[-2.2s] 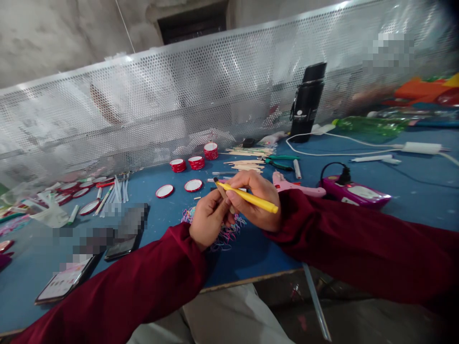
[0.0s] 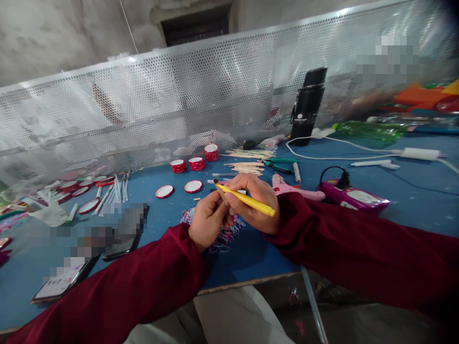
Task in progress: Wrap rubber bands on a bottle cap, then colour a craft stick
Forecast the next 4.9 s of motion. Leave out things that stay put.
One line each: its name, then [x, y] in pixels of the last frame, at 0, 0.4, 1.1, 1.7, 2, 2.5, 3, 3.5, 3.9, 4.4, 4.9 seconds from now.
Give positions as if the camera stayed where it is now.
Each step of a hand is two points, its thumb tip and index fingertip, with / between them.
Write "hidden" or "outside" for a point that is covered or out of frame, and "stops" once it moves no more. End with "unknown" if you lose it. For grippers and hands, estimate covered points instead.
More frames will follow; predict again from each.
yellow marker pen: [246, 199] [249, 197] [258, 194] [256, 193] [259, 194] [254, 191] [244, 176] [236, 192] [236, 192] [245, 185] [249, 195]
wooden craft stick with a dark tip: [224, 197] [222, 195] [225, 196] [221, 197] [221, 196] [223, 196] [216, 185] [220, 190] [221, 192] [221, 195] [217, 194]
left hand: [236, 197]/[233, 208] [234, 196]/[232, 208] [236, 195]/[237, 210] [232, 191]/[234, 205] [233, 190]/[235, 204] [234, 189]/[234, 202] [229, 182]/[230, 189] [230, 194]/[231, 211] [232, 195]/[232, 213] [229, 190]/[231, 195] [227, 189]/[229, 201]
right hand: [227, 194]/[231, 193] [231, 194]/[234, 190] [239, 196]/[234, 183] [239, 191]/[232, 180] [241, 193]/[238, 179] [253, 193]/[225, 177] [229, 168]/[227, 164] [219, 188]/[215, 191] [220, 190]/[219, 195] [242, 175]/[224, 170] [229, 191]/[231, 188]

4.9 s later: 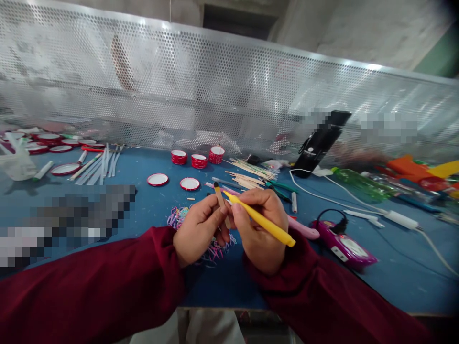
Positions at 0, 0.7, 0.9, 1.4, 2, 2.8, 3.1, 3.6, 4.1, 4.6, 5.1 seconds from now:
left hand: [236, 203]/[231, 214] [241, 210]/[232, 217] [240, 208]/[231, 218] [242, 209]/[234, 216] [242, 210]/[235, 217] [243, 210]/[233, 219] [242, 210]/[234, 216] stops

